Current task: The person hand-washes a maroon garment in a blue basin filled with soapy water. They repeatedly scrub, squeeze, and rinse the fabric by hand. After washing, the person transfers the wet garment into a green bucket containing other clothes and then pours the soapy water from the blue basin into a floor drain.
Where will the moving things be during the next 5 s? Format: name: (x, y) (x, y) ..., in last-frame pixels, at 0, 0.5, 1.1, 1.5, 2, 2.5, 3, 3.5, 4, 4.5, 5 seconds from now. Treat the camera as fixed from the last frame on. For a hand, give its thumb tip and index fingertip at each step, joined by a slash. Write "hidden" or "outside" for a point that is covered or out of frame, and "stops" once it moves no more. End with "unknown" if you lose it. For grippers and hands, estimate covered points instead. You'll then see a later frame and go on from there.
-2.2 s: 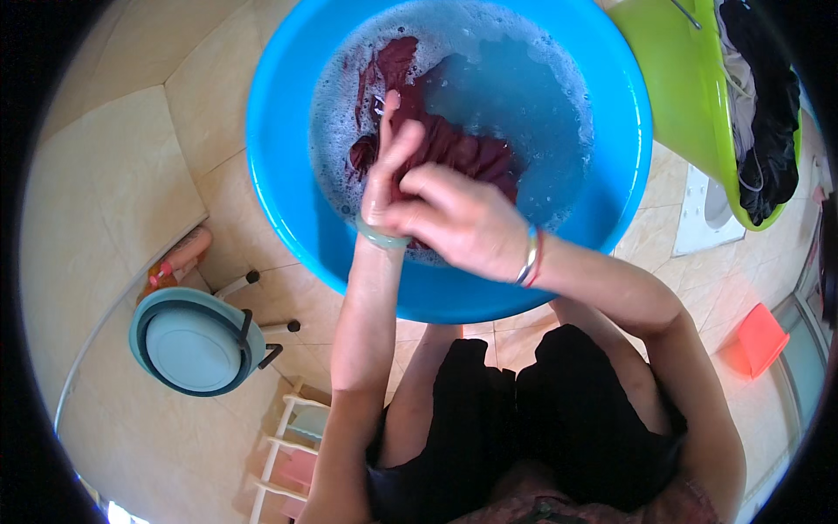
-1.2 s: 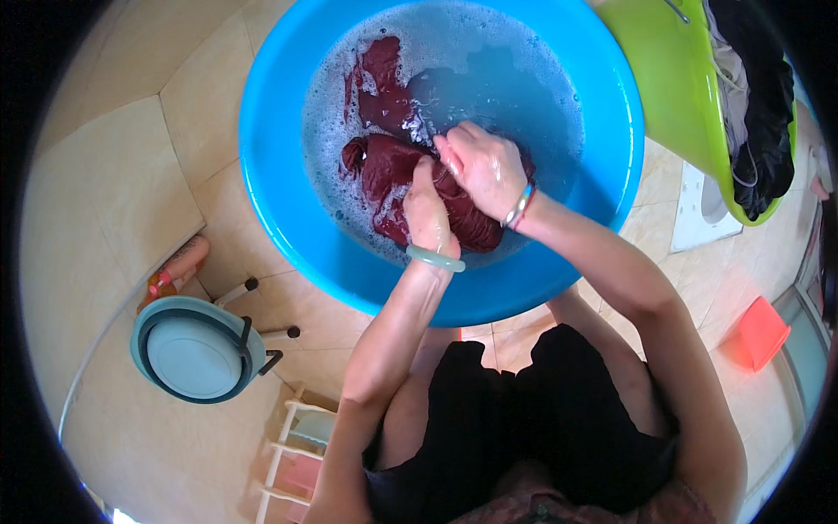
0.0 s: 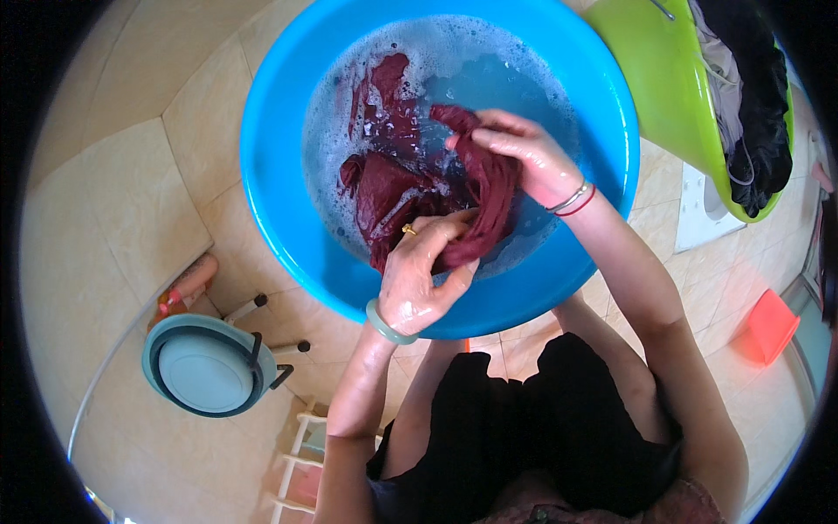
maroon garment: (426, 183) (437, 172) (443, 180) (429, 163) (420, 168) (442, 191) (453, 186) (453, 191) (439, 175) (449, 171) (429, 170)
left hand: (466, 258)/(463, 227) (388, 153)/(388, 144) (443, 133)/(431, 111) (421, 132)/(439, 140) (417, 156)/(434, 149) (381, 135)/(414, 131) (452, 203)/(415, 149) (422, 227)/(436, 169) (362, 206)/(354, 174) (403, 133)/(409, 120) (406, 169)/(432, 144)
right hand: (485, 129)/(458, 124) (513, 104)/(495, 82) (465, 120)/(481, 105) (400, 231)/(414, 217) (421, 192)/(427, 189) (455, 162)/(458, 144) (488, 130)/(497, 145) (494, 131)/(493, 145) (511, 79)/(536, 38) (462, 104)/(473, 87) (374, 258)/(390, 247)

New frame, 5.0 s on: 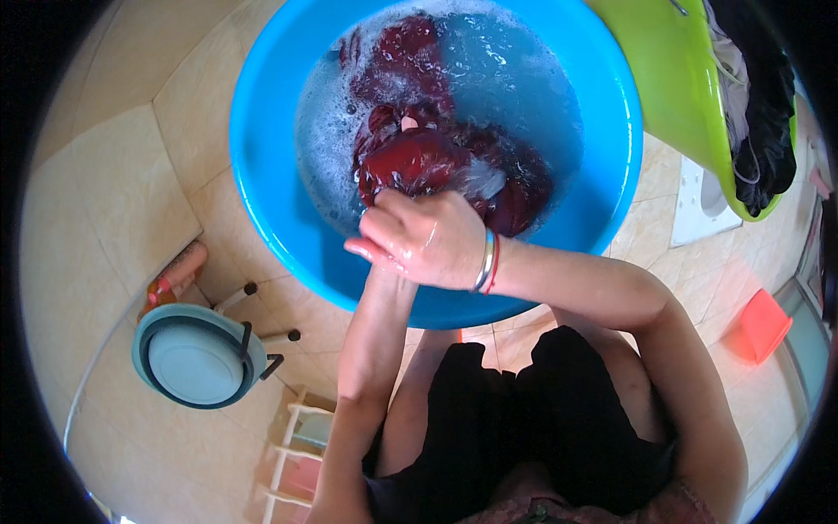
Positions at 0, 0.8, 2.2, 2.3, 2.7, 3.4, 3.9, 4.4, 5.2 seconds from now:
maroon garment: (426, 155) (443, 156) (419, 135) (392, 143) (418, 145) (428, 177) (434, 156) (427, 152) (429, 163)
left hand: (402, 153)/(429, 129) (431, 152)/(390, 107) (403, 147)/(424, 129) (410, 151)/(433, 135) (393, 151)/(424, 146) (394, 129)/(412, 122) (414, 143)/(444, 130) (416, 156)/(441, 148) (403, 142)/(421, 120)
right hand: (367, 244)/(384, 233) (461, 96)/(479, 73) (373, 199)/(398, 199) (394, 146)/(414, 155) (402, 186)/(414, 183) (430, 130)/(435, 121) (427, 108)/(442, 121) (429, 118)/(447, 125) (364, 262)/(382, 246)

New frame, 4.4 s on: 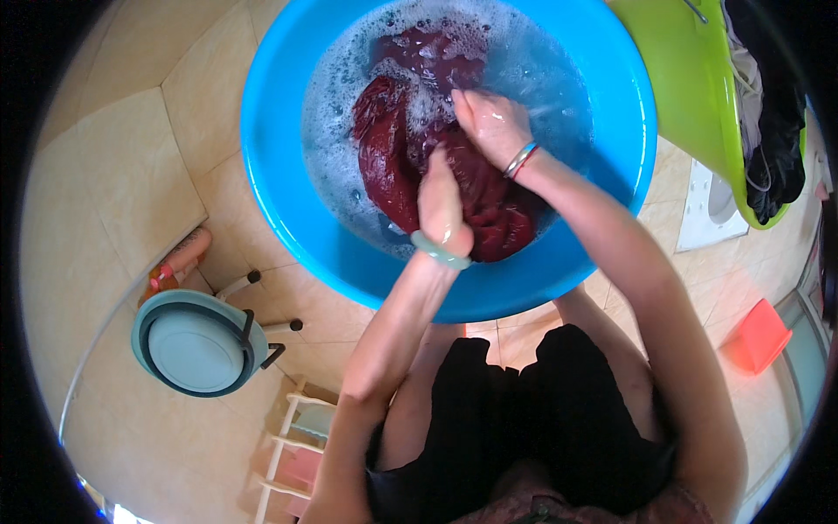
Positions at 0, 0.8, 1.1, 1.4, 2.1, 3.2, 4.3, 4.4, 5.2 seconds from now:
maroon garment: (439, 144) (443, 155) (446, 154) (435, 128) (445, 153) (424, 110) (436, 113) (432, 100) (447, 141)
left hand: (428, 148)/(453, 141) (416, 132)/(434, 112) (413, 137)/(432, 124) (407, 139)/(441, 139) (412, 131)/(416, 120) (408, 139)/(436, 135) (414, 136)/(434, 119) (416, 137)/(436, 122) (403, 117)/(429, 109)
right hand: (443, 110)/(460, 118) (374, 253)/(393, 237) (424, 118)/(445, 125) (406, 191)/(424, 191) (465, 115)/(473, 107) (420, 157)/(437, 160) (390, 164)/(414, 165) (398, 150)/(416, 152) (477, 78)/(491, 74)

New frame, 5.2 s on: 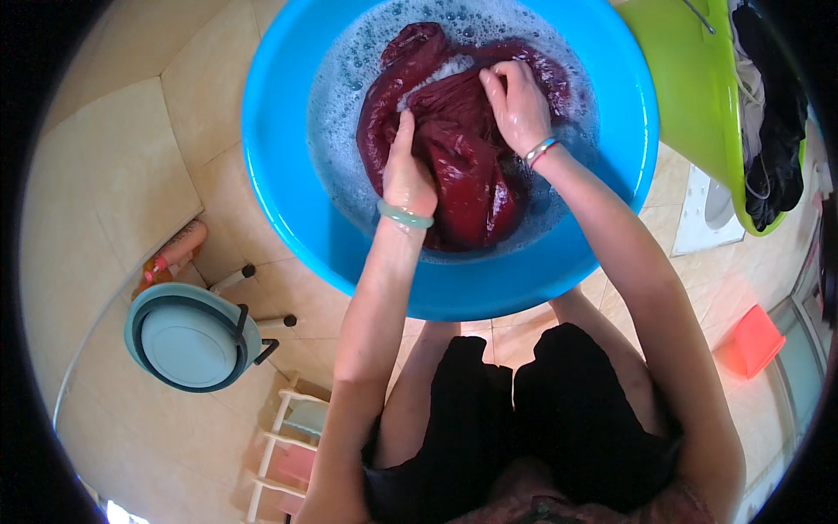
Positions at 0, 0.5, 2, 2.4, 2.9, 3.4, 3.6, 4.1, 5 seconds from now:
maroon garment: (452, 138) (452, 135) (434, 127) (445, 113) (447, 106) (450, 136) (441, 146) (449, 150) (453, 138)
left hand: (410, 112)/(435, 105) (432, 146)/(435, 108) (420, 119)/(441, 114) (409, 133)/(428, 111) (408, 161)/(442, 147) (412, 128)/(429, 123) (417, 122)/(432, 112) (421, 134)/(450, 121) (413, 126)/(432, 123)
right hand: (484, 76)/(499, 73) (377, 257)/(391, 242) (437, 157)/(443, 151) (390, 182)/(416, 183) (402, 204)/(421, 207) (473, 107)/(487, 95) (451, 120)/(464, 114) (431, 108)/(450, 114) (467, 112)/(478, 99)

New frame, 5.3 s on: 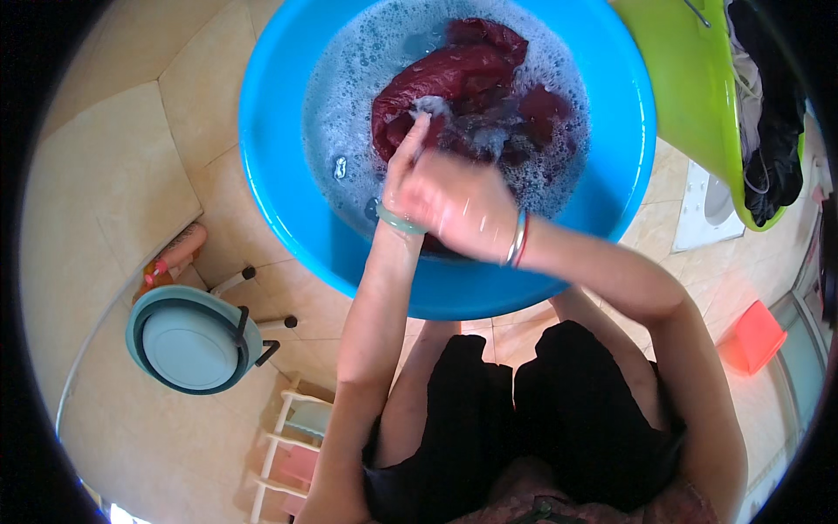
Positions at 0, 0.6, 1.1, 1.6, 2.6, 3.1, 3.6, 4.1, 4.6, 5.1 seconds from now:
maroon garment: (452, 105) (447, 101) (425, 121) (428, 120) (444, 136) (463, 122) (476, 121) (426, 128) (439, 122) (444, 114)
left hand: (419, 145)/(436, 121) (408, 137)/(439, 119) (317, 114)/(333, 101) (405, 198)/(403, 182) (389, 185)/(373, 144) (419, 220)/(401, 188) (443, 106)/(423, 92) (306, 110)/(317, 106) (391, 139)/(410, 104) (389, 130)/(429, 119)
right hand: (412, 204)/(418, 196) (407, 170)/(426, 172) (479, 73)/(494, 65) (401, 272)/(393, 254) (542, 84)/(525, 84) (581, 62)/(561, 21) (516, 84)/(507, 26) (499, 90)/(503, 81) (374, 241)/(385, 229) (395, 191)/(403, 187)

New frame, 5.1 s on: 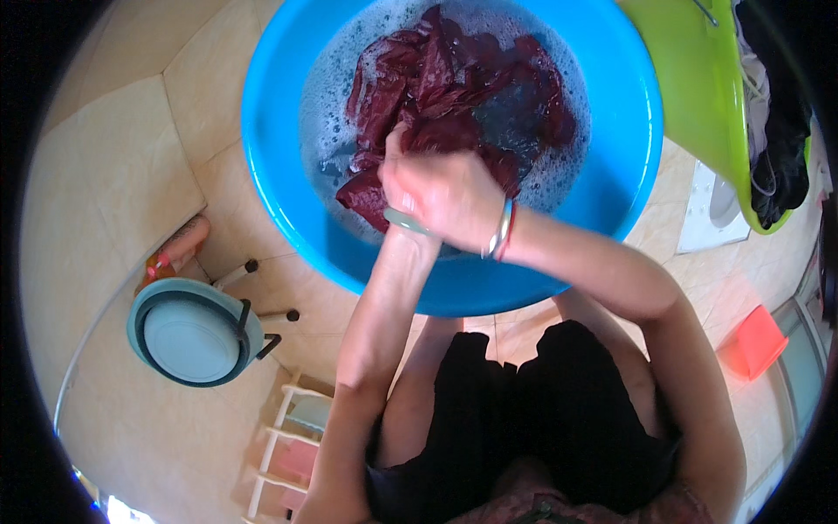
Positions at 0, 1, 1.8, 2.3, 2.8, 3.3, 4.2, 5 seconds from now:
maroon garment: (445, 111) (448, 102) (451, 112) (455, 114) (450, 122) (451, 118) (419, 118) (458, 105)
left hand: (390, 127)/(430, 116) (405, 137)/(434, 125) (416, 143)/(442, 137) (418, 139)/(448, 131) (312, 108)/(307, 91) (407, 156)/(384, 154) (277, 114)/(304, 83) (439, 149)/(448, 122)
right hand: (396, 188)/(404, 184) (408, 137)/(427, 147) (402, 203)/(415, 193) (406, 201)/(416, 198) (546, 30)/(548, 21) (495, 134)/(507, 132) (501, 111)/(501, 94) (405, 187)/(424, 189)

